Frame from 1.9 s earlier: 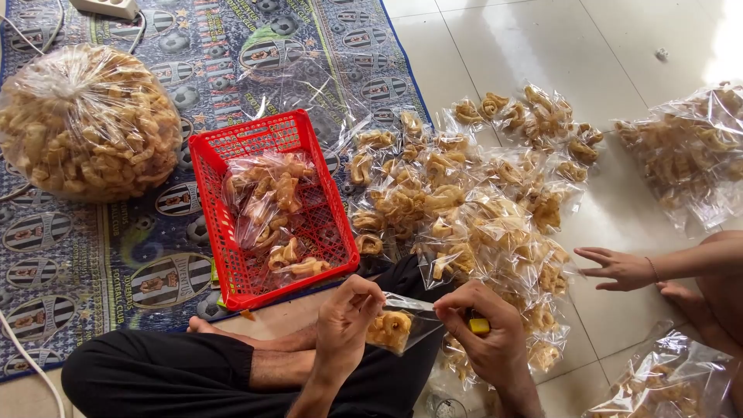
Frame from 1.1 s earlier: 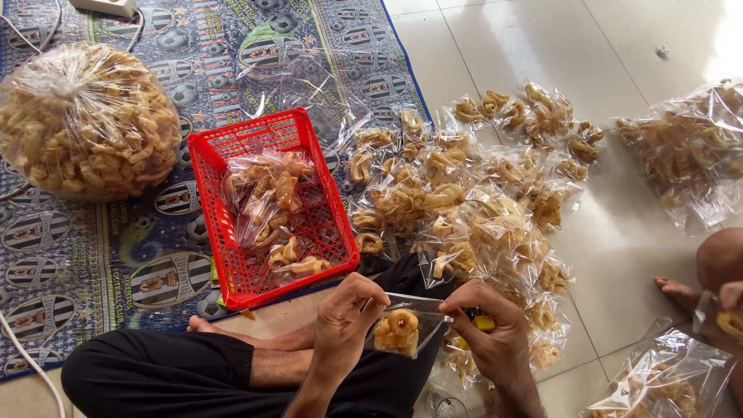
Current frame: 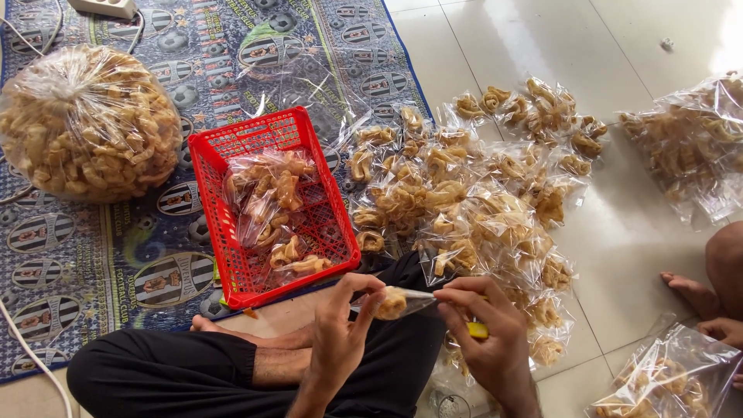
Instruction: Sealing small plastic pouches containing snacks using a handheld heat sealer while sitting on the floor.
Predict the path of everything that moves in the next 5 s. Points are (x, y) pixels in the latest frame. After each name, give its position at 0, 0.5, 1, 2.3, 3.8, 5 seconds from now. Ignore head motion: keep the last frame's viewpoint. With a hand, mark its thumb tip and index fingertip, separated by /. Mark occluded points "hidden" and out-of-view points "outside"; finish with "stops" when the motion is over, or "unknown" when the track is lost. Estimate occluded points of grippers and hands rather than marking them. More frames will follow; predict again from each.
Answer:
yellow handheld sealer: (476, 330) (454, 335) (455, 336) (484, 326) (439, 338) (434, 336)
small clear snack pouch: (395, 303) (402, 313) (395, 324) (389, 322) (394, 323) (396, 323)
left hand: (381, 295)/(381, 290) (418, 325)/(409, 294) (409, 309)/(401, 313) (384, 291)/(383, 293) (410, 319)/(407, 314) (413, 323)/(411, 319)
right hand: (440, 307)/(436, 295) (423, 314)/(422, 314) (416, 322)/(417, 312) (450, 311)/(451, 314) (413, 354)/(423, 305) (411, 348)/(420, 313)

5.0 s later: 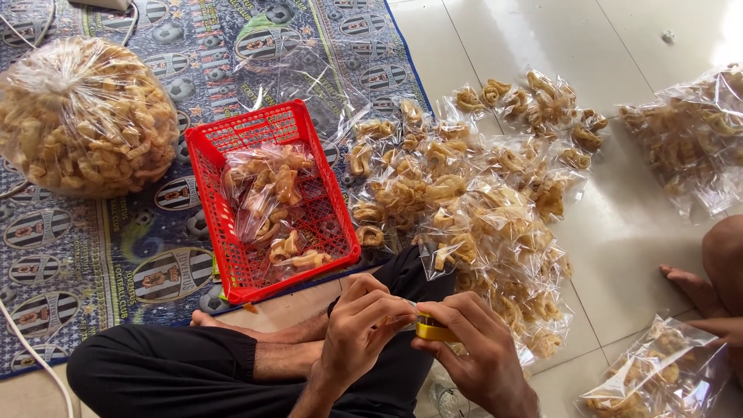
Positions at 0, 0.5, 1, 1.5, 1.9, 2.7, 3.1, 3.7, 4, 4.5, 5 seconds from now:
yellow handheld sealer: (435, 330) (443, 326) (453, 328) (486, 312) (520, 297) (443, 321) (461, 323) (475, 321) (485, 312) (486, 308) (479, 310)
small clear snack pouch: (397, 317) (401, 314) (407, 322) (430, 300) hidden hidden hidden hidden hidden hidden hidden
small clear snack pouch: (304, 260) (304, 260) (304, 260) (304, 260) (304, 261) (404, 304) (407, 300) (408, 323) (410, 314) (401, 307) (404, 315)
left hand: (414, 318)/(412, 313) (409, 312)/(405, 309) (415, 315)/(416, 314) (388, 296)/(385, 271) (289, 269)/(287, 256) (380, 298)/(376, 300) (388, 294)/(388, 298) (360, 296)/(396, 266) (393, 291)/(396, 292) (378, 283)/(383, 286) (395, 290)/(396, 288)
right hand: (412, 342)/(421, 307) (426, 342)/(428, 297) (430, 319)/(428, 321) (465, 303)/(467, 297) (497, 278)/(505, 265) (417, 316)/(419, 284) (431, 311)/(435, 296) (441, 304)/(442, 311) (455, 296)/(451, 303) (450, 296)/(452, 273) (442, 294)/(437, 297)

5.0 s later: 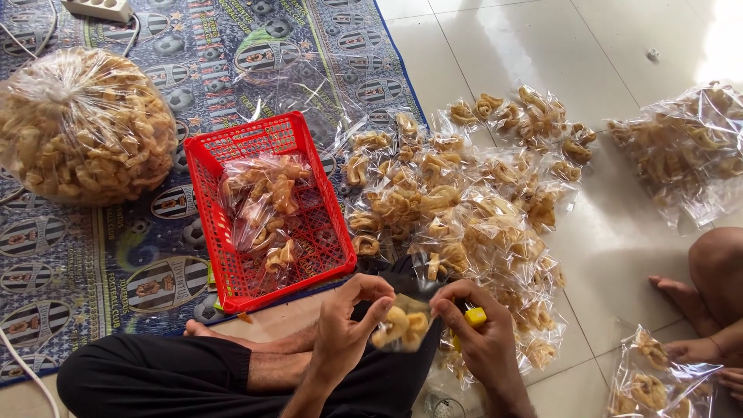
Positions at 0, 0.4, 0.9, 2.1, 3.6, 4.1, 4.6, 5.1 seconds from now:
yellow handheld sealer: (474, 318) (477, 317) (478, 320) (476, 330) (471, 330) (501, 316) (480, 323) (481, 326)
small clear snack pouch: (401, 323) (404, 335) (407, 342) (405, 315) (403, 322) (393, 315) stops
right hand: (437, 302)/(433, 305) (436, 305)/(436, 300) (443, 309)/(442, 309) (444, 304)/(441, 294) (437, 316)/(440, 315) (467, 300)/(464, 303) (476, 310)/(469, 285) (500, 287)/(469, 270)

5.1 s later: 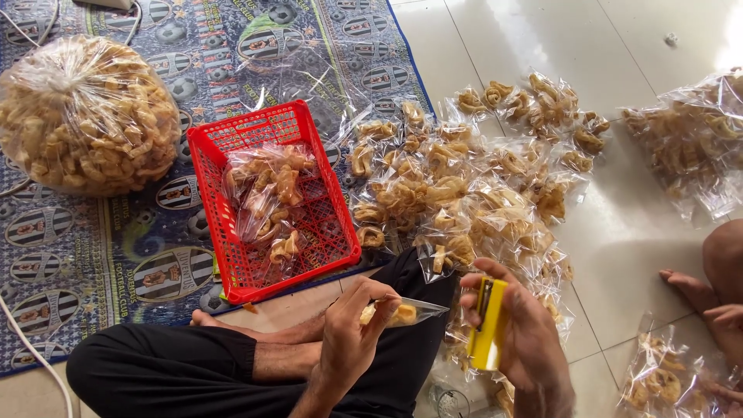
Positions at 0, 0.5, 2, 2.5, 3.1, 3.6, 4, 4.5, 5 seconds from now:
yellow handheld sealer: (488, 322) (485, 305) (442, 331) (440, 332) (444, 328) (472, 322) (466, 325) (566, 298) (494, 304)
small clear snack pouch: (396, 312) (397, 313) (409, 316) (409, 316) (412, 317) (413, 316) (418, 320) hidden hidden
left hand: (395, 300)/(394, 303) (397, 301)/(396, 304) (412, 319)/(409, 316) (411, 319)/(408, 315) (417, 321)/(414, 317) (406, 308)/(404, 311) (420, 314)/(415, 315) (302, 241)/(291, 235) (266, 252)/(270, 248)
right hand: (509, 283)/(477, 265) (470, 317)/(466, 279) (420, 344)/(431, 315) (417, 346)/(429, 312) (425, 340)/(436, 316) (446, 329)/(447, 310) (440, 322)/(440, 321) (544, 274)/(555, 263) (473, 289)/(477, 275)

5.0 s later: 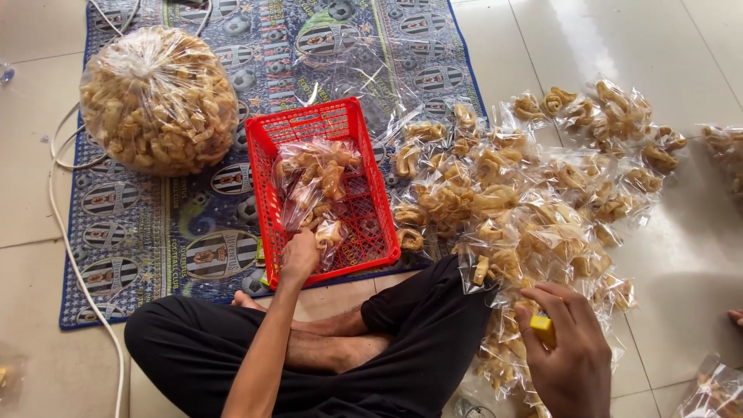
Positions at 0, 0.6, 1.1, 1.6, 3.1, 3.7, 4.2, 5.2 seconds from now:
yellow handheld sealer: (541, 329) (480, 336) (526, 346) (518, 335) (576, 343) (564, 345) (546, 341) (547, 337)
small clear snack pouch: (329, 235) (448, 295) (475, 333) (460, 312) (505, 327) (497, 335) (486, 335) (480, 328)
left hand: (305, 244)/(309, 241) (423, 288)/(426, 281) (465, 346)/(457, 321) (447, 280)/(447, 282) (462, 321)/(458, 318) (463, 323)/(467, 308) (467, 303)/(467, 306) (453, 293)/(454, 297)
right hand: (519, 310)/(524, 296) (457, 334)/(464, 310) (488, 328)/(490, 335) (481, 328)/(482, 313) (544, 317)/(534, 317) (529, 322)/(519, 327) (514, 322)/(512, 316) (514, 319)/(511, 325)

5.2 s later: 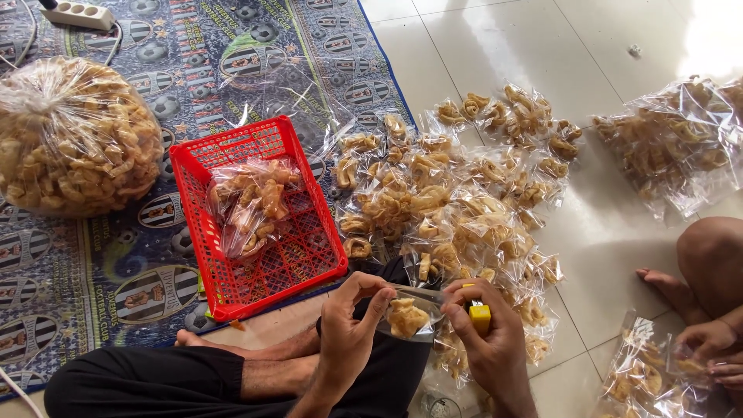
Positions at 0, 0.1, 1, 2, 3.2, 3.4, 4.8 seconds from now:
yellow handheld sealer: (478, 316) (481, 316) (476, 325) (482, 333) (451, 332) (462, 331) (466, 338)
small clear snack pouch: (409, 316) (408, 319) (406, 340) (413, 343) (397, 326) (398, 321) (404, 328)
left hand: (391, 290)/(393, 293) (392, 290)/(393, 294) (392, 294)/(392, 298) (387, 302)/(397, 312) (408, 312)/(402, 314) (391, 300)/(389, 306) (424, 319)/(420, 316)
right hand: (449, 304)/(447, 311) (450, 304)/(449, 309) (440, 307)/(438, 305) (459, 313)/(448, 311) (422, 317)/(423, 315) (430, 315)/(432, 310) (429, 322)/(432, 323)

